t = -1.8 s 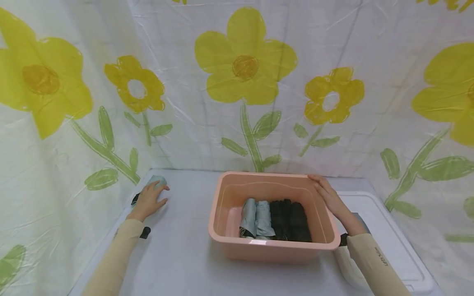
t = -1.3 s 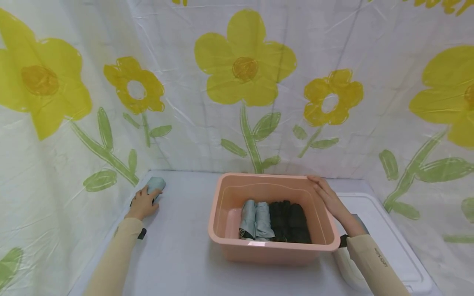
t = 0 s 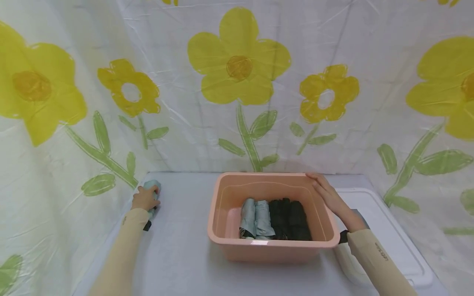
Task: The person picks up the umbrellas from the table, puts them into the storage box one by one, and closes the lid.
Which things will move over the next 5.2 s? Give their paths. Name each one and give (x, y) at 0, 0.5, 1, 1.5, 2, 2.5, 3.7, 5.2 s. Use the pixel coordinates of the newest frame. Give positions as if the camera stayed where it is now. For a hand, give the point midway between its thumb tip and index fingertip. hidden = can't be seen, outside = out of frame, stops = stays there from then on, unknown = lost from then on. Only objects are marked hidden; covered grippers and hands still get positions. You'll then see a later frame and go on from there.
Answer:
light blue folded umbrella: (150, 196) (151, 197) (155, 198) (162, 197) (169, 196) (176, 193) (196, 184) (235, 197)
left hand: (154, 198) (154, 197) (156, 196) (163, 194) (168, 190) (177, 189) (196, 177) (241, 189)

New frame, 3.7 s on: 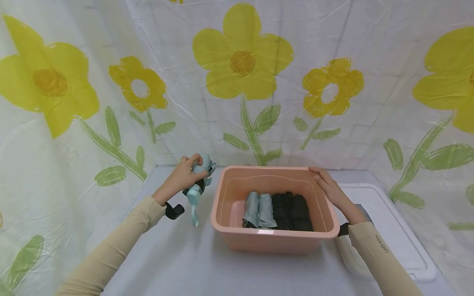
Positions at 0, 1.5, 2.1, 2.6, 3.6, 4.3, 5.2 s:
light blue folded umbrella: (200, 176) (237, 189) (242, 191) (242, 198) (237, 206) (238, 212) (237, 211)
left hand: (200, 170) (243, 182) (249, 182) (248, 186) (244, 197) (243, 202) (244, 197)

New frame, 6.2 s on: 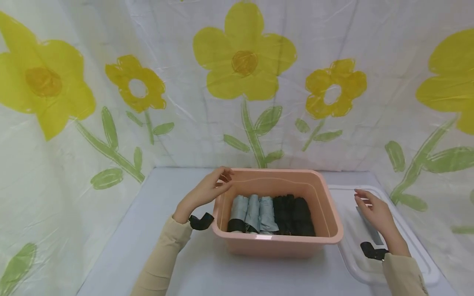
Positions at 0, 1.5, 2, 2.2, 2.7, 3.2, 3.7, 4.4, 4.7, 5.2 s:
white box lid with gray handle: (373, 230) (373, 230) (376, 230) (377, 224) (377, 215) (377, 208) (378, 201) (378, 196) (378, 196) (373, 195)
left hand: (230, 180) (224, 192) (222, 193) stops
right hand: (353, 194) (366, 225) (367, 223) (369, 219) (370, 211) (372, 204) (375, 198) (378, 191) (378, 191) (372, 190)

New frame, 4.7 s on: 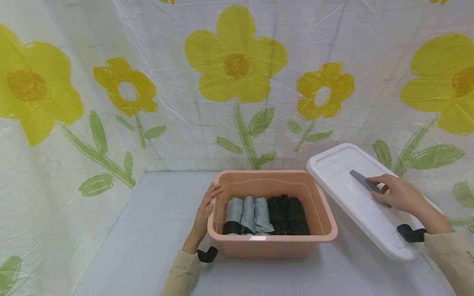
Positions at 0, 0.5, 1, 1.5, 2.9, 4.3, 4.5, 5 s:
white box lid with gray handle: (369, 193) (364, 192) (359, 192) (350, 192) (323, 191) (286, 197) (281, 196) (271, 199)
right hand: (367, 188) (362, 187) (355, 187) (349, 187) (320, 188) (284, 192) (279, 193) (269, 195)

